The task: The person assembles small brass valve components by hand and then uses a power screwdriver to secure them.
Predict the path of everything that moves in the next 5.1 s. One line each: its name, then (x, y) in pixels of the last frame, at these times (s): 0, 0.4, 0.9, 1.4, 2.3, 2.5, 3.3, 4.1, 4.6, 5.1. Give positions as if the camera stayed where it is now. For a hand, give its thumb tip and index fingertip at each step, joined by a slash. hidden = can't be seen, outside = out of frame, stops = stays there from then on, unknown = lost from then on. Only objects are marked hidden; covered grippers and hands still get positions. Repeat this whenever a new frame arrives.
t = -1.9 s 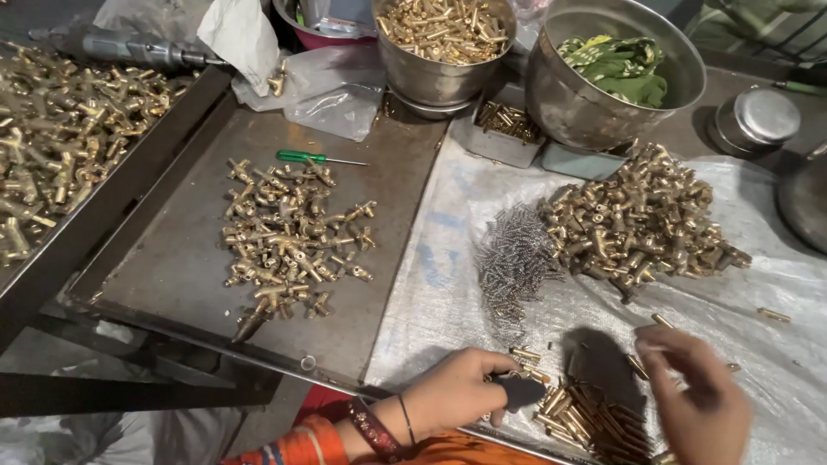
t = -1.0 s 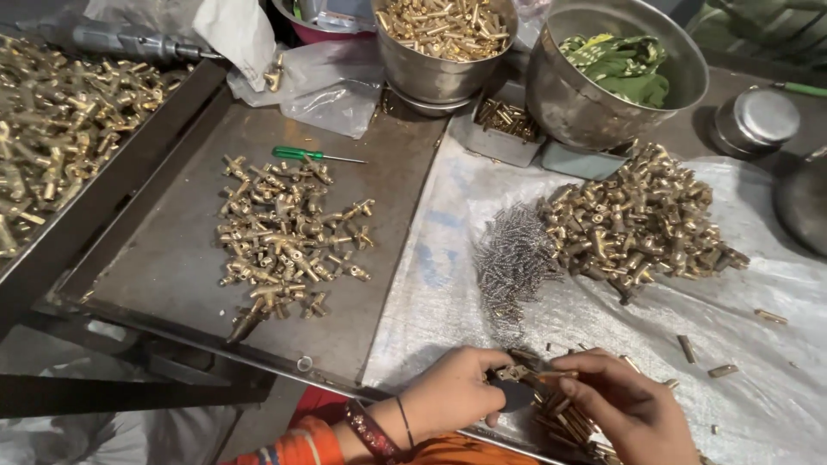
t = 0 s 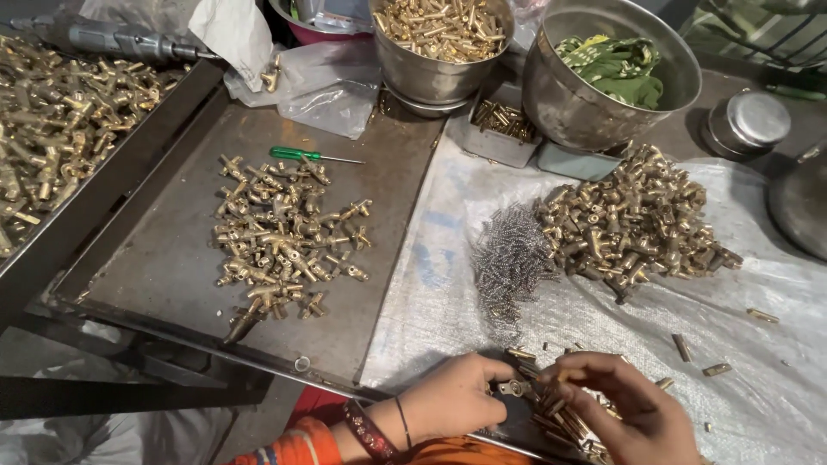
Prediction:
brass valve body: (513, 387) (509, 391) (511, 391) (509, 395) (505, 387) (510, 389) (508, 386) (491, 385) (481, 385) (475, 384)
small brass valve stem: (566, 375) (527, 387) (539, 381) (530, 383) (525, 387) (533, 384) (530, 380) hidden hidden hidden
left hand: (499, 407)/(519, 402) (506, 409)/(532, 393) (509, 412)/(531, 403) (518, 418)/(527, 408) (517, 406)/(529, 400) (512, 409)/(529, 399) (502, 405)/(532, 382) (514, 392)/(521, 404) (494, 359)/(508, 381) (486, 344)/(498, 370)
right hand: (569, 397)/(562, 368) (541, 395)/(540, 376) (541, 389)/(536, 371) (541, 390)/(534, 372) (544, 393)/(541, 376) (544, 395)/(541, 378) (549, 384)/(538, 368) (540, 402)/(535, 377) (592, 355)/(592, 341) (521, 386)/(515, 367)

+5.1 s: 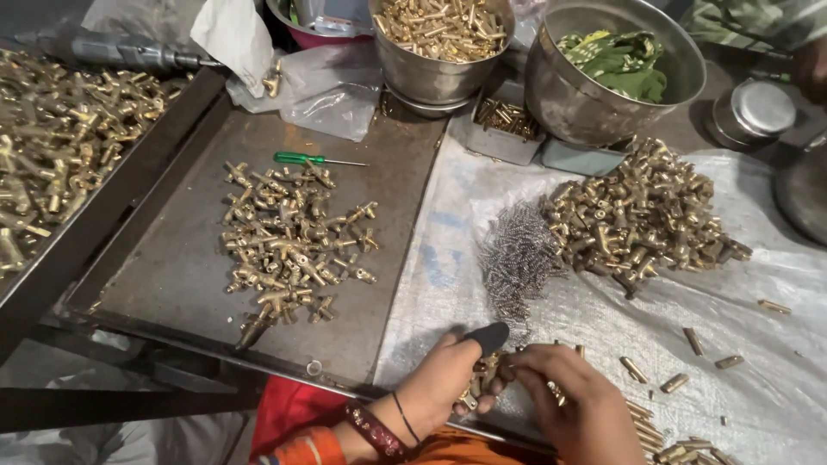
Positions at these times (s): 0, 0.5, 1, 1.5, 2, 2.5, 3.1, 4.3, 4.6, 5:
brass valve body: (481, 378) (480, 387) (394, 289) hidden hidden hidden hidden hidden hidden hidden
brass valve body: hidden hidden hidden hidden (612, 285) (498, 359) (491, 351) (495, 353) (496, 357) (500, 369)
left hand: (490, 338)/(503, 364) (498, 342)/(503, 373) (414, 303)/(408, 286) (510, 389)/(524, 382) (502, 366)/(515, 367) (495, 385)/(514, 372) (489, 381)/(504, 358) (501, 380)/(520, 369) (507, 381)/(518, 379) (501, 392)/(517, 380)
right hand: (527, 379)/(519, 360) (511, 382)/(511, 365) (585, 379)/(587, 366) (635, 306)/(634, 287) (602, 306)/(615, 289) (538, 328)/(548, 294) (525, 348)/(526, 321) (536, 377)/(531, 365) (534, 371)/(534, 353) (535, 371)/(542, 349)

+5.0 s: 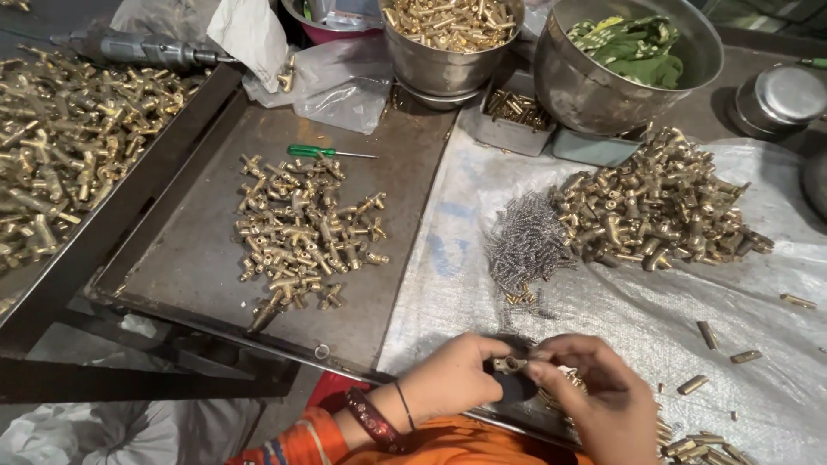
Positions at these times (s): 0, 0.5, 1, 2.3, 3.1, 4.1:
brass valve body: (508, 366) (503, 361) (509, 367) (486, 366) (488, 370) hidden
left hand: (508, 388)/(525, 377) (510, 390)/(530, 380) (515, 388)/(524, 379) (504, 339)/(507, 374) (490, 340)/(502, 356) (502, 356)/(515, 378)
right hand: (544, 368)/(551, 347) (621, 365)/(628, 351) (567, 362)/(571, 348) (624, 395)/(622, 381) (508, 377)/(511, 362) (665, 259)/(693, 250)

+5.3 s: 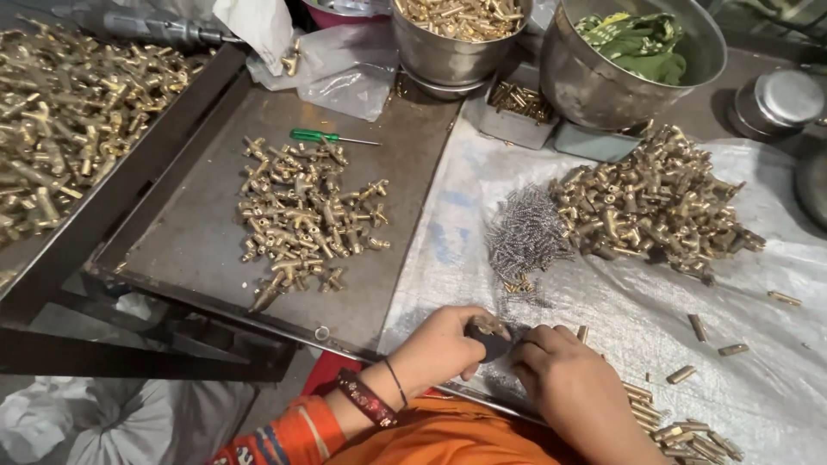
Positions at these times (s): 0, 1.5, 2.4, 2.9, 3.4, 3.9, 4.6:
brass valve body: (488, 327) (493, 341) (502, 355) (473, 362) (476, 348) (473, 355) (488, 366)
left hand: (481, 353)/(505, 341) (484, 364)/(510, 344) (500, 376)/(514, 376) (496, 330)/(501, 357) (487, 309)/(494, 352) (481, 320)/(491, 339) (488, 343)/(495, 360)
right hand: (516, 372)/(514, 357) (652, 324)/(665, 318) (526, 352)/(526, 341) (627, 340)/(627, 324) (601, 353)/(610, 345) (493, 349)/(494, 334) (507, 372)/(514, 357)

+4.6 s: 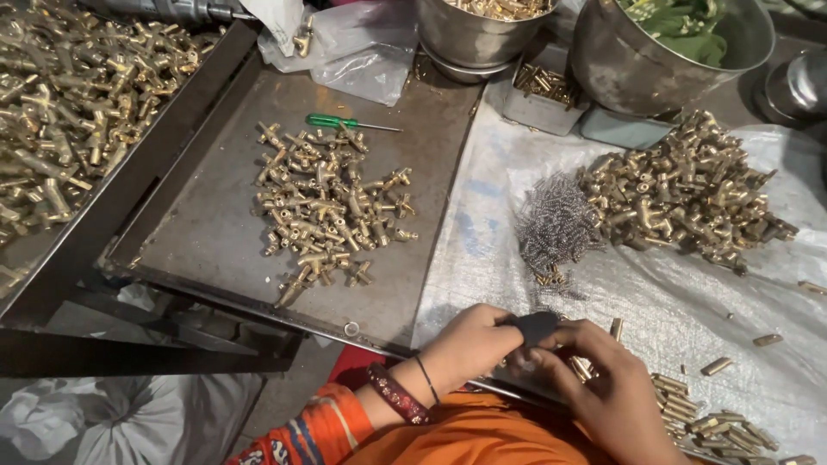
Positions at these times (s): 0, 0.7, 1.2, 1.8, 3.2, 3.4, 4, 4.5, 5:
left hand: (519, 334)/(526, 350) (523, 331)/(535, 339) (488, 311)/(504, 298) (425, 289)/(419, 265) (425, 294)/(419, 267) (425, 294)/(421, 267) (599, 254)/(604, 228) (599, 298)/(611, 281) (596, 308)/(607, 279)
right hand: (541, 363)/(547, 347) (555, 364)/(555, 354) (569, 354)/(560, 350) (569, 355)/(561, 351) (570, 357)/(562, 352) (570, 356)/(562, 352) (673, 252)/(721, 224) (669, 267)/(684, 251) (701, 279)/(699, 266)

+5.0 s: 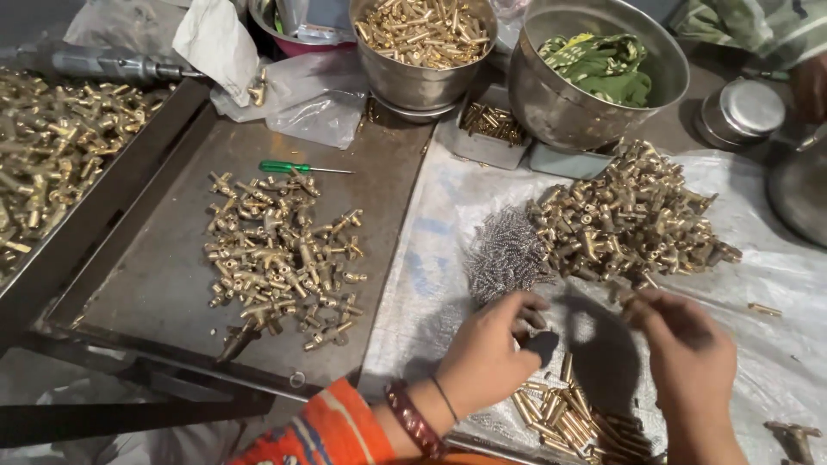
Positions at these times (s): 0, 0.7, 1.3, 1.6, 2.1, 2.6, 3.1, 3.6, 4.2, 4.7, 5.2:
brass valve body: (625, 296) (471, 361) (493, 388) (470, 341) (488, 365) (502, 391) (485, 392) (470, 382) stops
small brass valve stem: hidden hidden hidden hidden (520, 366) (513, 384) hidden hidden hidden hidden hidden
left hand: (536, 344)/(546, 315) (468, 390)/(484, 358) (501, 412)/(505, 396) (474, 369)/(494, 353) (488, 387)/(510, 375) (488, 417)/(514, 406) (492, 369)/(502, 398) (487, 344)/(493, 387) (479, 335)/(487, 381) stops
right hand: (642, 308)/(641, 296) (530, 395)/(528, 379) (511, 399)/(517, 385) (531, 372)/(527, 352) (531, 379)/(527, 364) (529, 377)/(524, 373) (574, 370)/(580, 361) (588, 367)/(593, 352) (541, 405)/(545, 384) (534, 397)/(541, 381) (527, 390)/(538, 373)

